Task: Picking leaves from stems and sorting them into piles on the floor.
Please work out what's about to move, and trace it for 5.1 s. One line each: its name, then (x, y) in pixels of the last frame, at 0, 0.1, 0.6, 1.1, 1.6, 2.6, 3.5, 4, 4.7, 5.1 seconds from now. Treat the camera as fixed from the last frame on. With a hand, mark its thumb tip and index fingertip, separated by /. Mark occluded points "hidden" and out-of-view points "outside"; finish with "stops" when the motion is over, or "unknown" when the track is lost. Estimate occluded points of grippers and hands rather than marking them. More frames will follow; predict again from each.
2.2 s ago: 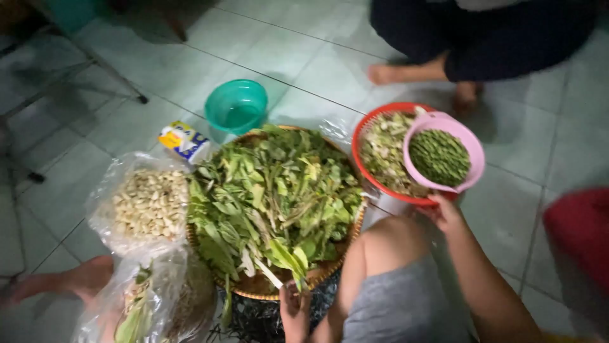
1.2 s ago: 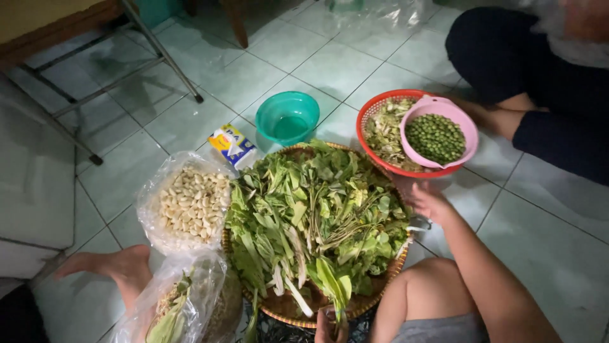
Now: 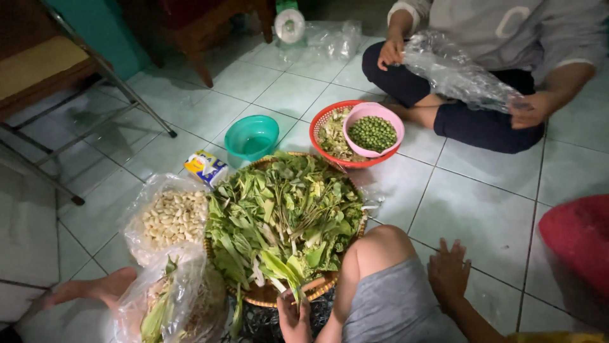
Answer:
small bunch of light green leaves: (283, 271) (283, 269) (297, 263) (308, 268) (301, 267) (296, 272) (291, 273) (299, 264) (338, 220) (276, 284)
left hand: (305, 302)/(295, 291) (305, 301)/(294, 290) (319, 304)/(312, 287) (316, 311)/(309, 293) (310, 308)/(303, 296) (296, 305)/(293, 300) (290, 309)/(286, 302) (305, 314)/(299, 303) (307, 310)/(300, 302) (299, 305)/(298, 305)
right hand: (432, 258)/(444, 239) (440, 260)/(451, 244) (338, 285)/(330, 277) (315, 298)/(317, 295) (307, 296)/(312, 293) (313, 297)/(308, 287) (364, 261)/(360, 247) (301, 289)/(307, 291) (328, 249)/(331, 244) (289, 293)/(297, 288)

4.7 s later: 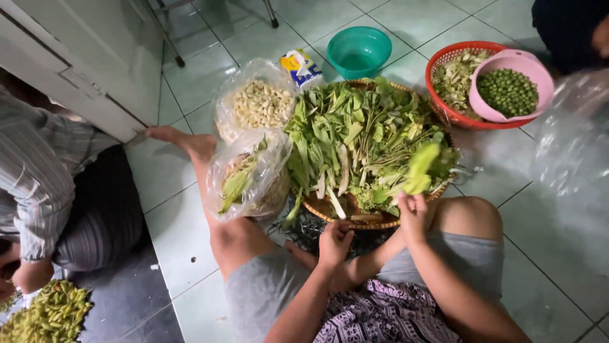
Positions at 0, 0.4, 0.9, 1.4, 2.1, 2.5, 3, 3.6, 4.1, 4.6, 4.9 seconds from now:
small bunch of light green leaves: (422, 170) (335, 200) (331, 203) (338, 198) (344, 198) (355, 195) (469, 182) (492, 170) (477, 182) stops
bunch of dark green leafy sprigs: hidden hidden (377, 117) (431, 88) (584, 193) (553, 216) (456, 175) stops
wilted pale leaf stalk: (343, 167) (343, 167) (343, 167) (343, 167) (343, 167) (343, 167) (343, 167) (343, 167) (343, 167) (336, 177) (337, 178)
left hand: (354, 234)/(350, 225) (351, 226)/(349, 225) (344, 229)/(344, 225) (351, 228)/(350, 222) (357, 228)/(357, 225) (367, 227)/(366, 221) (444, 241)/(445, 219) (334, 235)/(332, 220) (352, 247)/(346, 233) (354, 248)/(347, 237) (355, 245)/(349, 230)
right hand: (399, 192)/(403, 189) (345, 213)/(351, 212) (357, 138)/(368, 140) (430, 141)/(432, 132) (552, 227)/(565, 227) (527, 240)/(537, 246) (459, 214)/(457, 203) (445, 176)/(452, 163) (358, 222)/(355, 223) (335, 182)/(340, 178) (336, 175)/(346, 169)

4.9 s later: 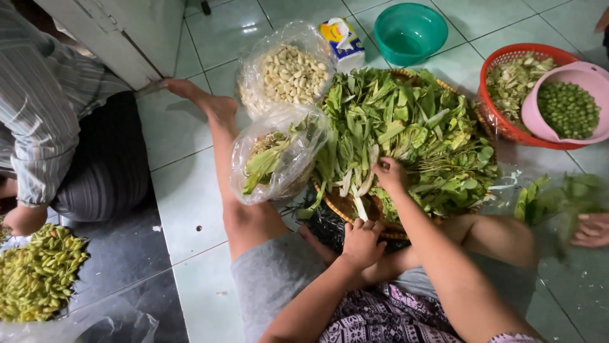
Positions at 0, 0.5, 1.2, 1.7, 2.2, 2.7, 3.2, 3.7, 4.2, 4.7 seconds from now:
bunch of white-stemmed mustard greens: hidden hidden hidden hidden (360, 194) (330, 201) (332, 200) (349, 201) (349, 207) (330, 214)
wilted pale leaf stalk: (371, 169) (396, 156) (280, 152) (285, 161) stops
left hand: (384, 245)/(379, 227) (337, 197)/(337, 188) (285, 184)/(288, 183) (336, 212)/(335, 199) (356, 215)/(353, 204) (332, 203)/(335, 200) (345, 208)/(342, 201) (363, 216)/(364, 215) (354, 214)/(357, 210) (338, 216)/(337, 216)
right hand: (371, 165)/(381, 161) (401, 151)/(408, 147) (284, 133)/(291, 140) (345, 134)/(349, 131) (363, 181)/(364, 180) (353, 203)/(365, 200) (400, 206)/(398, 196) (375, 235)/(374, 231) (389, 211)/(387, 207) (384, 222)/(383, 220)

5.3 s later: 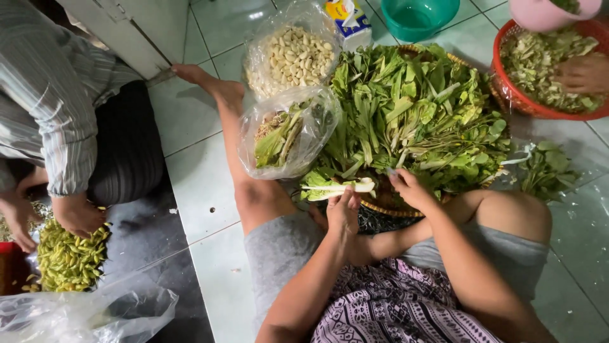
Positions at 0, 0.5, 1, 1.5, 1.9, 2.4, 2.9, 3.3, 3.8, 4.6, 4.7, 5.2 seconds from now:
small knife with wooden handle: (393, 177) (376, 199) (378, 200) (380, 202) (380, 201) (377, 201) (391, 176) (294, 112) (376, 146) (402, 166) (398, 156) (356, 129)
bunch of white-stemmed mustard greens: (333, 189) (336, 188) (338, 189) (336, 187) (338, 186) (339, 186) (334, 186) (336, 187) (340, 181) (343, 181) (344, 180) (335, 183)
limp narrow green leaf stalk: hidden hidden hidden hidden hidden hidden hidden hidden (371, 129) (381, 147) (366, 139) (298, 119)
left hand: (348, 185)/(344, 187) (352, 184)/(346, 188) (357, 188)/(349, 191) (359, 186)/(349, 185) (360, 189)/(349, 187) (362, 190)/(353, 188) (364, 200)/(353, 194) (359, 197)/(357, 194) (364, 196)/(354, 187) (363, 195)/(355, 184) (362, 195)/(355, 184) (352, 196)/(346, 189)
right hand: (391, 171)/(394, 172) (375, 198)/(371, 183) (374, 196)/(370, 185) (375, 196)/(373, 196) (375, 197)/(372, 191) (374, 197)/(368, 188) (380, 169)/(379, 156) (306, 114)/(303, 100) (363, 148)/(380, 145) (388, 164)/(390, 163) (384, 154)/(386, 153) (350, 132)/(363, 136)

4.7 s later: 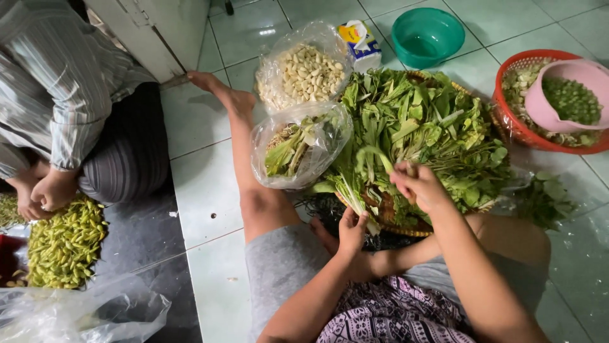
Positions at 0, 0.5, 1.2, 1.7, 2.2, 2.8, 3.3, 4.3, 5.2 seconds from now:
small knife with wooden handle: (409, 171) (368, 147) (367, 168) (401, 183) (350, 164) (389, 176) (347, 154) (384, 225) (395, 204)
bunch of white-stemmed mustard greens: (349, 195) (340, 198) (334, 199) (338, 198) (334, 202) (336, 199) (332, 198) (350, 196) (365, 197)
limp narrow green leaf stalk: (375, 155) (309, 134) hidden hidden hidden hidden hidden hidden hidden
broad green mustard leaf: hidden hidden (350, 161) (372, 163) (340, 153) (358, 160) hidden hidden hidden
left hand: (367, 211)/(360, 200) (356, 212)/(350, 205) (352, 211)/(340, 203) (356, 212)/(350, 204) (347, 213)/(337, 208) (351, 210)/(340, 206) (347, 208)/(341, 208) (361, 211)/(356, 212) (378, 220)/(373, 209)
right hand: (393, 171)/(394, 170) (358, 149)/(370, 154) (357, 170)/(359, 170) (387, 186)/(392, 180) (345, 167)/(356, 170) (376, 181)/(382, 179) (342, 156)/(352, 163) (382, 228)/(372, 218) (380, 208)/(391, 210)

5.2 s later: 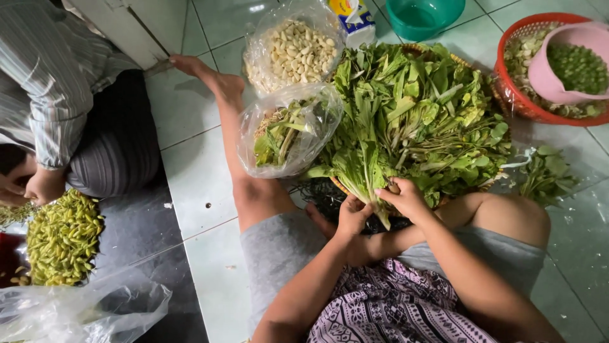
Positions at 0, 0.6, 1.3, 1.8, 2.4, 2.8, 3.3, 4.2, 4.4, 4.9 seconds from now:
small knife with wooden handle: (393, 188) (399, 218) (390, 213) (385, 219) (331, 123) (370, 94) (375, 129) (374, 169) (395, 155) (420, 153)
bunch of white-stemmed mustard greens: (362, 181) (348, 183) (352, 187) (353, 185) (350, 184) (346, 183) (345, 181) (337, 188) stops
crinkled green mustard leaf: hidden hidden hidden hidden hidden hidden hidden (362, 154) (372, 151) (387, 158)
left hand: (376, 204)/(370, 193) (358, 189)/(355, 190) (365, 194)/(359, 195) (374, 204)/(369, 202) (366, 206)/(358, 196) (360, 200)/(351, 191) (360, 196)/(354, 190) (354, 200)/(342, 193) stops
right hand: (377, 192)/(388, 194) (394, 205)/(387, 193) (381, 209)/(382, 201) (386, 198)/(384, 206) (321, 129)/(318, 97) (361, 93)/(366, 92) (364, 132)/(369, 132) (376, 173)/(375, 167) (387, 158)/(390, 153) (413, 150)/(413, 154)

